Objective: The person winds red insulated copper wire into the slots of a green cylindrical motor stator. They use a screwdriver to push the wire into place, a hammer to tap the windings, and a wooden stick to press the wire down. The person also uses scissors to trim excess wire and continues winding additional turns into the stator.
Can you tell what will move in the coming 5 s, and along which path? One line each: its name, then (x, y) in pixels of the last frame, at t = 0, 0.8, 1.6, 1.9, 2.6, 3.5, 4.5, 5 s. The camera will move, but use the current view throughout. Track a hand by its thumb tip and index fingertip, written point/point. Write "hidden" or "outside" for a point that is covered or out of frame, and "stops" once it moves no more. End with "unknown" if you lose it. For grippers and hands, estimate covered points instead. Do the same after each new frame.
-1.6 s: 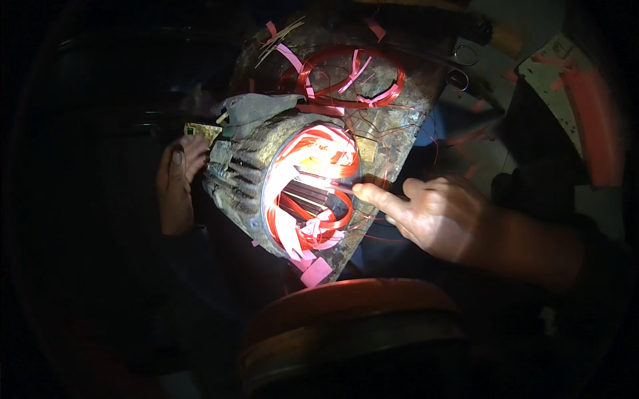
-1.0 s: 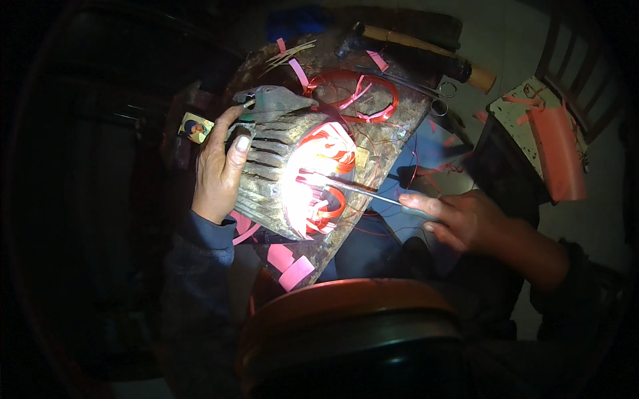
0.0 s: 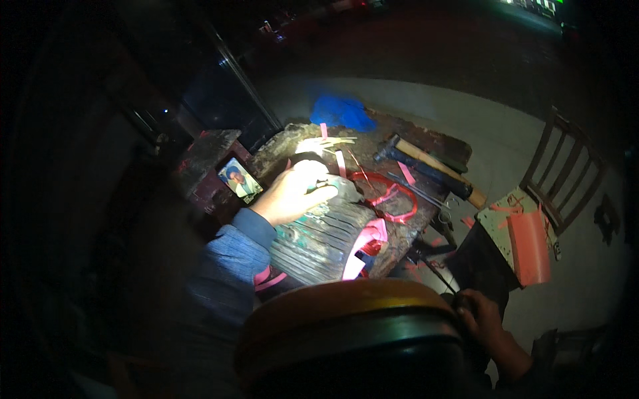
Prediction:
green finned motor stator: (321, 234) (323, 231) (326, 223) (330, 222) (333, 232) (324, 243) (324, 247) (336, 255)
screwdriver-like pressing tool with flat metal foot: (443, 281) (446, 256) (421, 250) (402, 204) (313, 142) (352, 149) (392, 313) (388, 313)
left hand: (333, 192)/(327, 177) (314, 179)/(286, 187) (288, 199)/(303, 175) (291, 185)/(309, 173) (272, 214)/(277, 202) (262, 221)/(265, 210) (240, 262)/(235, 238) (276, 260)/(243, 213)
right hand: (458, 310)/(461, 292) (459, 295)/(461, 273) (429, 299)/(434, 276) (402, 258)/(408, 230) (335, 183)/(331, 157) (363, 182)/(367, 156) (417, 349)/(411, 322) (409, 349)/(405, 321)

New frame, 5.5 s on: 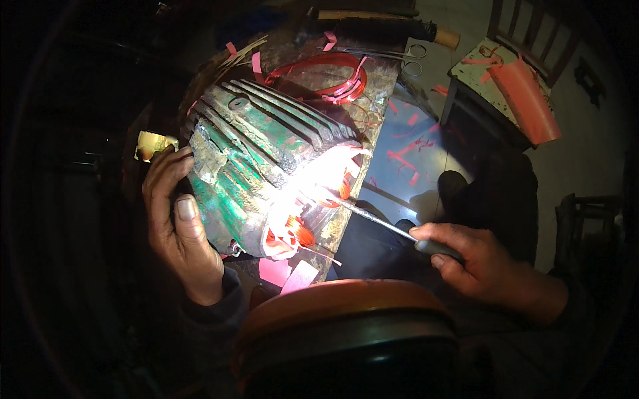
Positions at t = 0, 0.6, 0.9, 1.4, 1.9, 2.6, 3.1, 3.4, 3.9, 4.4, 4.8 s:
screwdriver-like pressing tool with flat metal foot: (389, 226) (389, 228) (386, 230) (397, 219) (392, 212) (379, 220) (373, 235) (389, 226) (386, 238) stops
left hand: (186, 198)/(189, 157) (179, 201)/(190, 160) (182, 199)/(191, 160) (177, 203)/(190, 160) (177, 201)/(190, 160) (177, 196)/(193, 162) (179, 199)/(191, 161) (176, 200)/(191, 161) (175, 203)/(191, 160) stops
right hand: (437, 261)/(417, 231) (431, 272)/(415, 239) (434, 278)/(414, 241) (446, 252)/(419, 223) (445, 240)/(418, 216) (426, 249)/(400, 226) (403, 281)/(386, 233) (434, 269)/(408, 225) (426, 284)/(405, 237) stops

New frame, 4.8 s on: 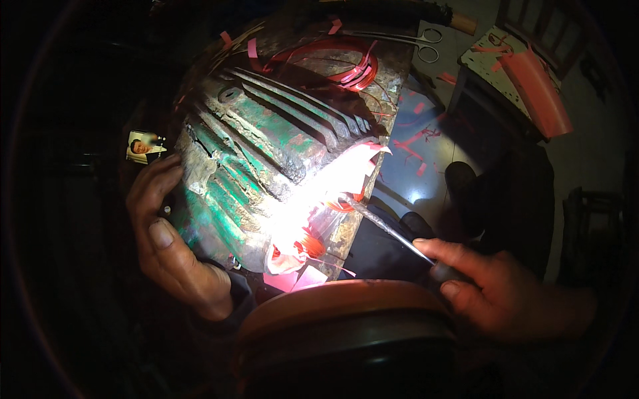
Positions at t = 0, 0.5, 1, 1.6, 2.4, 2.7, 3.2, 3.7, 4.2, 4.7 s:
screwdriver-like pressing tool with flat metal foot: (403, 240) (410, 234) (412, 222) (371, 241) (399, 238) (401, 234) (405, 227) (401, 236) (380, 245) (410, 230)
right hand: (447, 294)/(422, 242) (459, 277)/(432, 234) (461, 262)/(427, 221) (411, 297)/(398, 252) (443, 291)/(422, 241) (452, 284)/(424, 237) (452, 265)/(425, 222) (453, 287)/(426, 242) (417, 304)/(404, 245) (439, 286)/(420, 226)

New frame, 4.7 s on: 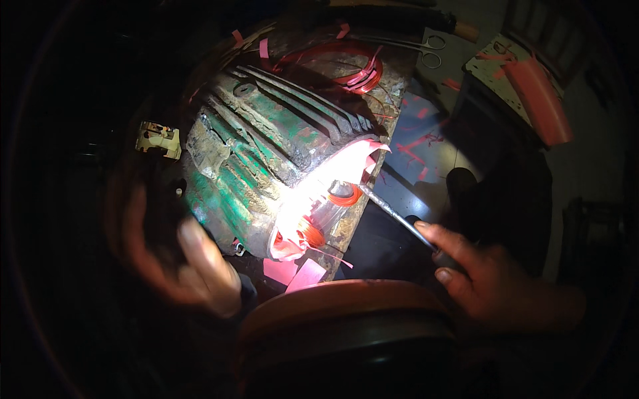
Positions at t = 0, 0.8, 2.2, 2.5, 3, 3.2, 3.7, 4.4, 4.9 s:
screwdriver-like pressing tool with flat metal foot: (407, 225) (406, 230) (385, 218) (375, 225) (370, 232) (369, 234) (363, 243) stops
left hand: (175, 228)/(147, 189) (368, 252)/(323, 204) (360, 249)/(326, 203) (360, 244)/(326, 202) (362, 273)/(351, 232) (281, 302)/(245, 258) (221, 204)/(177, 129) (220, 185)/(189, 138) (215, 184)/(192, 141)
right hand: (434, 281)/(417, 222) (453, 274)/(428, 231) (437, 245)/(403, 226) (414, 269)/(392, 233) (396, 275)/(371, 215) (403, 287)/(386, 243) (402, 309)/(388, 255) (397, 312)/(384, 258) (405, 320)/(389, 255)

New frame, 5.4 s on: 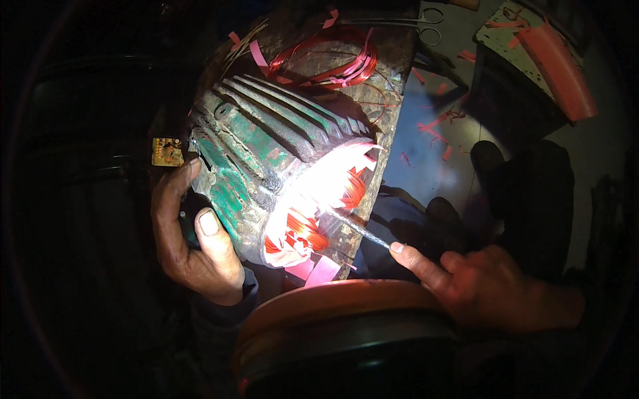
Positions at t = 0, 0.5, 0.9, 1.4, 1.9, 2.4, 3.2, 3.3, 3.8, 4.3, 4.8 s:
green finned motor stator: (277, 168) (274, 169) (276, 167) (274, 166) (278, 164) (279, 150) (270, 156) (273, 155) (278, 151) (278, 151) (282, 154)
screwdriver-like pressing tool with flat metal foot: (376, 240) (368, 240) (355, 239) (364, 232) (366, 225) (531, 131) (555, 50) (552, 54) (549, 52) stops
green-handled flat blade tool: hidden hidden hidden hidden hidden outside outside outside outside outside (355, 352)
left hand: (203, 209)/(186, 168) (206, 205)/(187, 168) (206, 199)/(189, 165) (204, 202)/(188, 169) (206, 204)/(189, 169) (219, 201)/(195, 169) (210, 212)/(199, 175) (209, 212)/(198, 176) (210, 201)/(197, 170) (207, 194)/(192, 170) (205, 193)/(195, 169)
right hand: (436, 292)/(402, 249) (420, 287)/(386, 253) (393, 300)/(365, 243) (405, 282)/(389, 238) (393, 294)/(377, 238) (553, 250)/(554, 181) (563, 74)/(561, 66) (560, 78)/(560, 69) outside unknown

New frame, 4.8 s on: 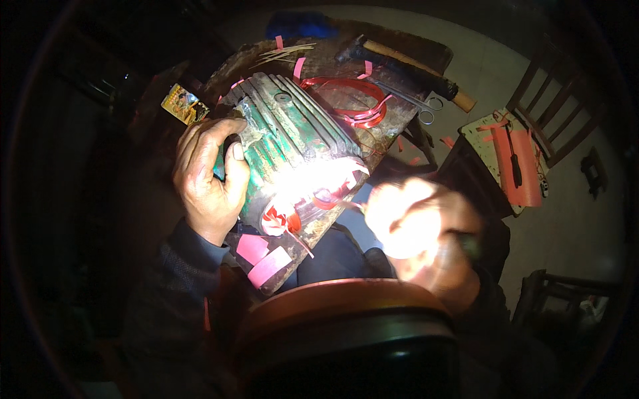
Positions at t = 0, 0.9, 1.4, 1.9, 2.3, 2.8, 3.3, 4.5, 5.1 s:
green-handled flat blade tool: (384, 214) (364, 216) (347, 235) (331, 231) (347, 239) (336, 235) (333, 244) (327, 232) (338, 244)
right hand: (424, 242)/(394, 235) (388, 259)/(368, 259) (365, 282)/(349, 284) (333, 266)/(323, 265) (355, 274)/(344, 280) (334, 284)/(330, 277) (335, 292)/(330, 283) (330, 283)/(332, 275) (343, 289)/(341, 286)

